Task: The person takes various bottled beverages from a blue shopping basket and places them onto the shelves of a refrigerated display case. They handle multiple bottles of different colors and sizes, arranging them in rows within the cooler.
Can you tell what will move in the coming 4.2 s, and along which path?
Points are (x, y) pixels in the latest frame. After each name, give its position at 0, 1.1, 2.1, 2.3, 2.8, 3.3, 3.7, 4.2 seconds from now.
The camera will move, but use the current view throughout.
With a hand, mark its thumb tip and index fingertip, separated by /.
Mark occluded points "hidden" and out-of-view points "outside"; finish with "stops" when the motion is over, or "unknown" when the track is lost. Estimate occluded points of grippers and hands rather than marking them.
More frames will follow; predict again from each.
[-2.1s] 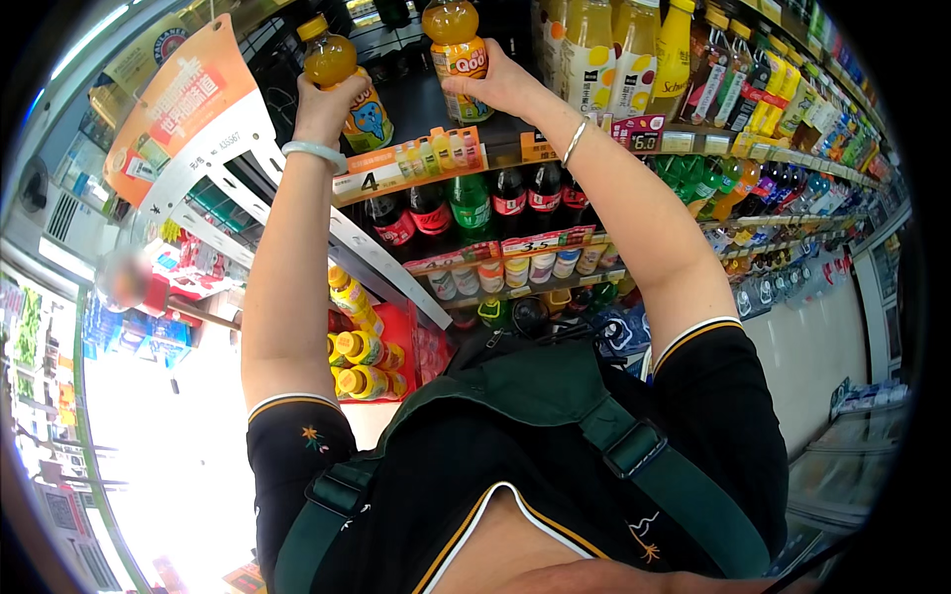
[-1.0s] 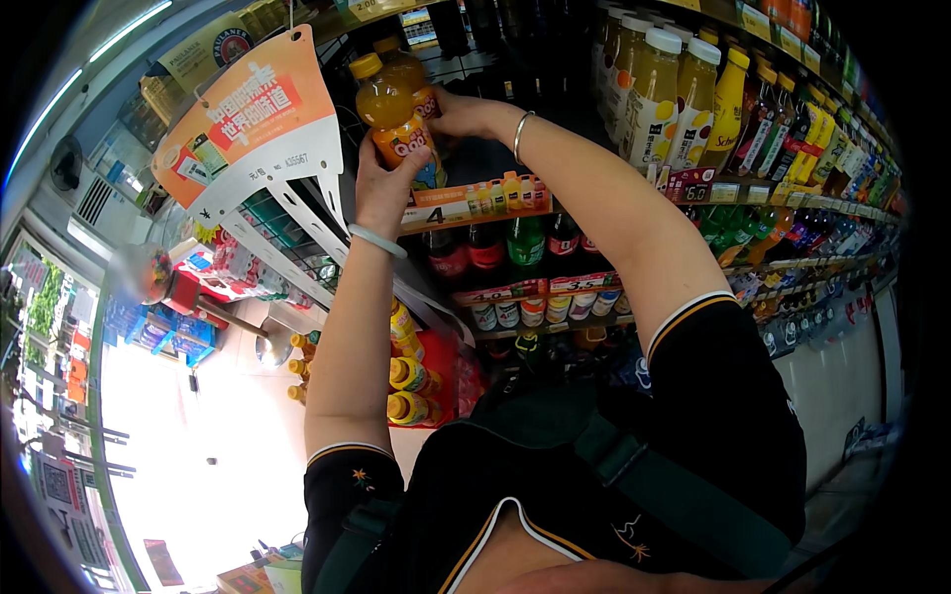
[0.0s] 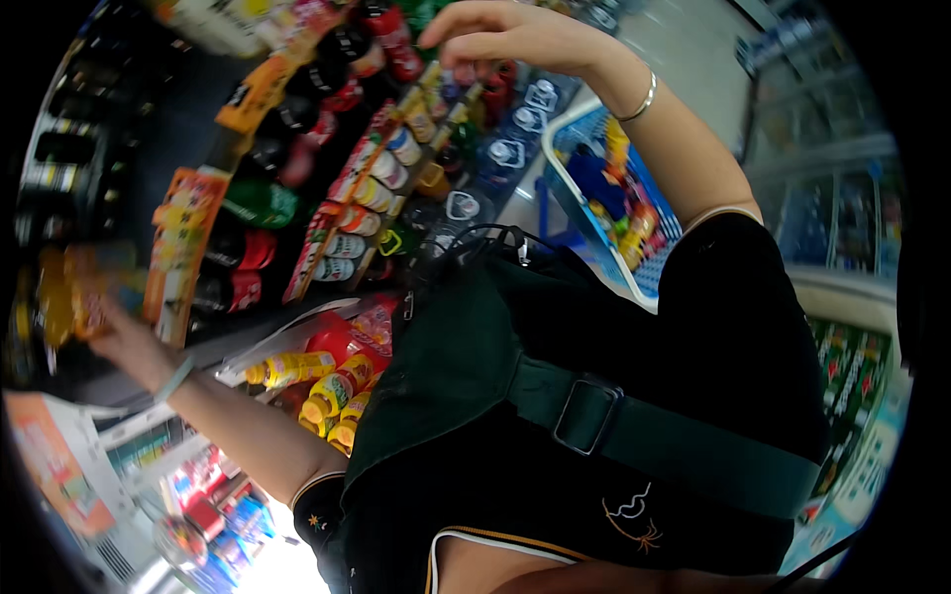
dark blue cloth: (597, 181) (588, 184) (632, 181) (632, 181) (632, 181) (632, 181) (632, 181) hidden
twin pack of green drink bottles with red tape: hidden (628, 212) (628, 212) (628, 212) (638, 204) (693, 158) (485, 200) (158, 275)
orange juice bottle with yellow cap: hidden (636, 247) (645, 234) (650, 230) (650, 230) (650, 230) hidden hidden
left hand: (103, 292)/(88, 306) (329, 198)/(310, 169) (413, 198)/(416, 175) (405, 228)/(407, 207) (407, 246)/(408, 225) (497, 228)/(500, 180) (492, 194)/(437, 131) (174, 357)/(139, 256)
right hand: (454, 48)/(430, 49) (610, 220)/(604, 205) (629, 234)/(642, 226) (577, 204)/(571, 193) (626, 200)/(631, 187) (651, 165)/(666, 148) (492, 74)/(497, 20) (149, 251)/(127, 187)

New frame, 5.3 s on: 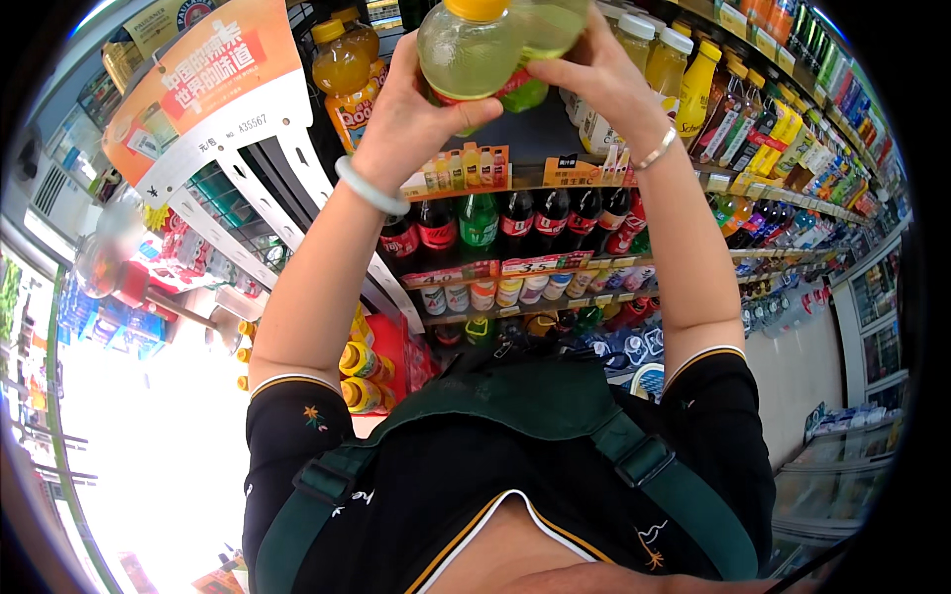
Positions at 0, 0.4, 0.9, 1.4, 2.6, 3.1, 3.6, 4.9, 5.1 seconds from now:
twin pack of green drink bottles with red tape: (502, 52) (490, 79) (489, 67) (489, 63) (467, 84) stops
orange juice bottle with yellow cap: (642, 412) (642, 412) (642, 412) (642, 412) (642, 412) (642, 412) (638, 406) (661, 277) (647, 169)
left hand: (504, 106)/(463, 35) (478, 89)/(453, 61) (495, 113)/(446, 75) (497, 118)/(442, 86) (458, 111)/(422, 72) (559, 229)/(572, 197) (568, 346)/(577, 339) (625, 352)/(621, 270) (566, 235)/(536, 144)
right hand: (540, 32)/(538, 0) (501, 81)/(524, 45) (514, 89)/(518, 65) (503, 81)/(500, 60) (517, 122)/(542, 87) (694, 389)/(696, 384) (630, 420)/(640, 412) (702, 229)/(707, 219) (671, 94)/(677, 80)

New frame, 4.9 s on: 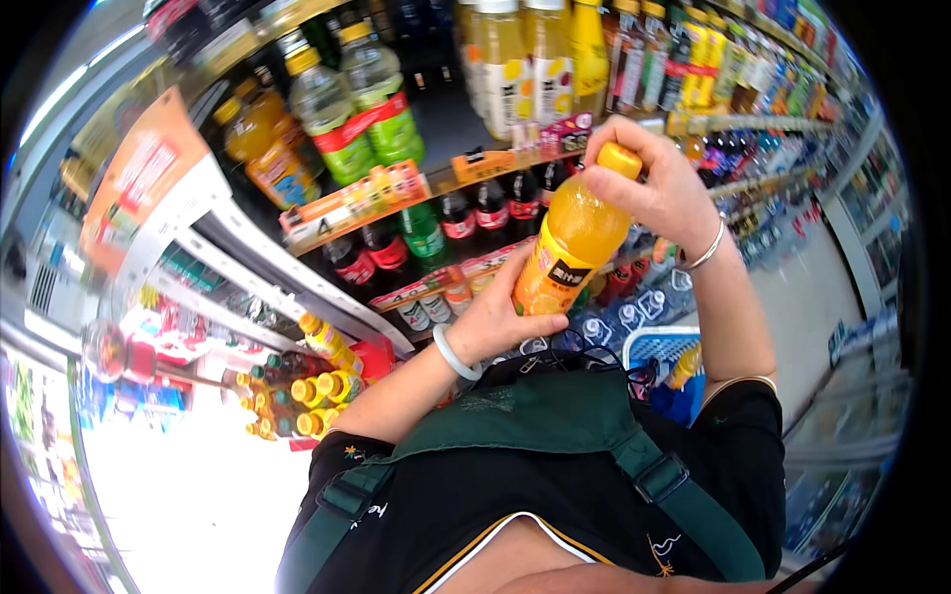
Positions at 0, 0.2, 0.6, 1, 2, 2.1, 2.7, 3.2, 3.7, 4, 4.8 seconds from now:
orange juice bottle with yellow cap: (574, 238) (493, 141) (439, 78) (431, 90) (433, 96) (433, 96) (433, 96) (433, 96) (433, 96) (436, 89) hidden
orange juice bottle with yellow cap: (656, 446) (656, 446) (656, 446) (656, 446) (656, 446) (656, 446) (656, 435) (598, 283) (540, 152) (490, 93) (450, 87)
left hand: (564, 323)/(545, 243) (459, 228)/(414, 155) (330, 62)/(300, 40) (307, 66)/(304, 49) (463, 321)/(484, 292) (474, 325)/(494, 299) (519, 338)/(535, 316) (541, 266)/(545, 244) (428, 147)/(408, 107) (427, 29)/(407, 4) (429, 1)/(423, 3)
right hand: (586, 176)/(597, 164) (484, 60)/(500, 43) (409, 35)/(423, 18) (393, 34)/(404, 23) (687, 389)/(683, 405) (664, 446)/(664, 445) (651, 434)/(648, 436) (632, 303)/(621, 262) (552, 46)/(545, 33) outside (414, 34)/(425, 13)

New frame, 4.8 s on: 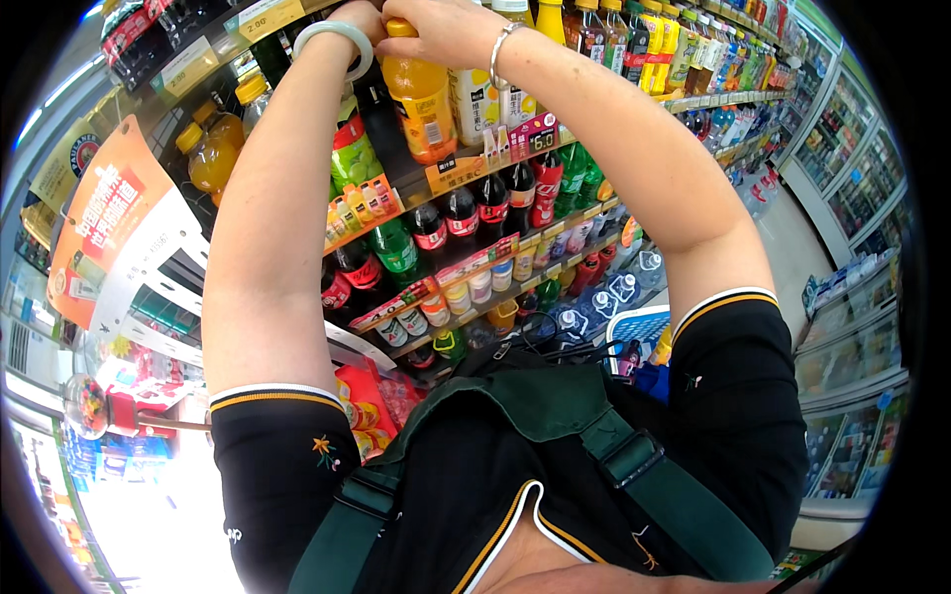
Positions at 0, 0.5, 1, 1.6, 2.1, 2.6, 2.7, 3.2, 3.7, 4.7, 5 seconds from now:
orange juice bottle with yellow cap: (421, 95) (428, 87) (399, 89) (390, 94) (406, 80) stops
orange juice bottle with yellow cap: (663, 347) (663, 347) (663, 347) (666, 335) (668, 351) (623, 267) (601, 253) (492, 133) (432, 76) (425, 96) (425, 96)
left hand: (390, 9)/(382, 11) (438, 87)/(407, 67) (422, 137)/(386, 103) (410, 146)/(361, 113) (446, 233)/(440, 201) (551, 280)/(560, 257) (539, 285)/(531, 239) (488, 235)/(440, 187) (444, 149)/(407, 123) (333, 152)/(276, 134) (347, 148)/(295, 126)
right hand: (383, 42)/(392, 20) (502, 78)/(504, 39) (713, 328)/(710, 329) (658, 322)/(674, 316) (670, 343)/(681, 340) (694, 254)/(684, 251) (674, 228)/(661, 217) (502, 39)/(492, 40) (399, 2)/outside (421, 35)/(435, 12) (486, 122)/(479, 97)

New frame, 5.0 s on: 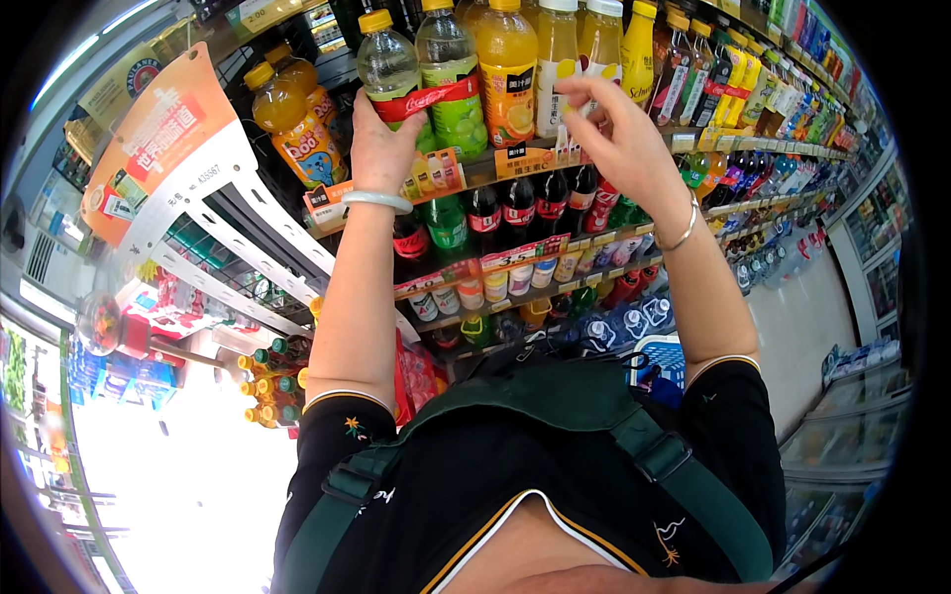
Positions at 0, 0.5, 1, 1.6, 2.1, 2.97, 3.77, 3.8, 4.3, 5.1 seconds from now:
twin pack of green drink bottles with red tape: (423, 92) (402, 91) (399, 78) (398, 92) (373, 107) (387, 102) (381, 107) (378, 108) (380, 108) (383, 101)
red juice bottle with pink label and black cap: (639, 398) (639, 398) (639, 398) (628, 407) (674, 390) (573, 219) (467, 80) (463, 81) (458, 81) (447, 77)
left hand: (421, 116)/(371, 84) (382, 133)/(354, 99) (385, 108)/(339, 93) (374, 125)/(361, 108) (365, 145)/(322, 131) (575, 274)/(543, 195) (389, 19)/(388, 4) (387, 19)/(387, 5) (377, 23)/(393, 1) (390, 10)/outside
right hand: (569, 119)/(565, 93) (693, 291)/(691, 280) (653, 418)/(647, 420) (610, 415)/(619, 423) (680, 401)/(668, 403) (597, 220)/(594, 165) outside outside (412, 4)/outside (590, 125)/(593, 108)

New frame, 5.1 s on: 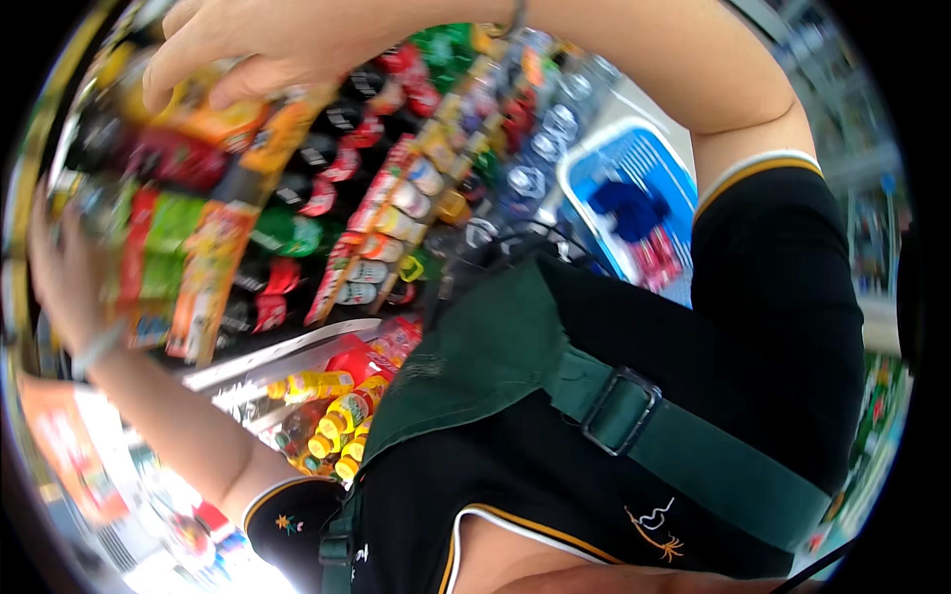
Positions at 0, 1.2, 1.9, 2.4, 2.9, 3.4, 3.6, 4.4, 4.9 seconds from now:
twin pack of green drink bottles with red tape: (140, 241) hidden (131, 267) (131, 267) (131, 267) (131, 267) (131, 267) (131, 267) hidden
red juice bottle with pink label and black cap: (651, 264) (617, 244) (605, 184) (372, 158) (144, 185) (143, 190) (148, 181) (162, 197) (162, 197)
left hand: (64, 201)/(45, 180) (458, 268)/(462, 246) (507, 234)/(505, 203) (439, 203)/(344, 161) (276, 217)/(198, 211) (274, 203)/(216, 185) (273, 203)/(220, 184) (429, 284)/(430, 261) (471, 287)/(476, 269)
right hand: (237, 88)/(237, 64) (609, 228)/(620, 220) (609, 191)/(600, 170) (377, 146)/(338, 67) (69, 180)/(88, 119) (84, 180)/(98, 125) (89, 176)/(89, 129) (657, 243)/(661, 248) (625, 279)/(650, 284)

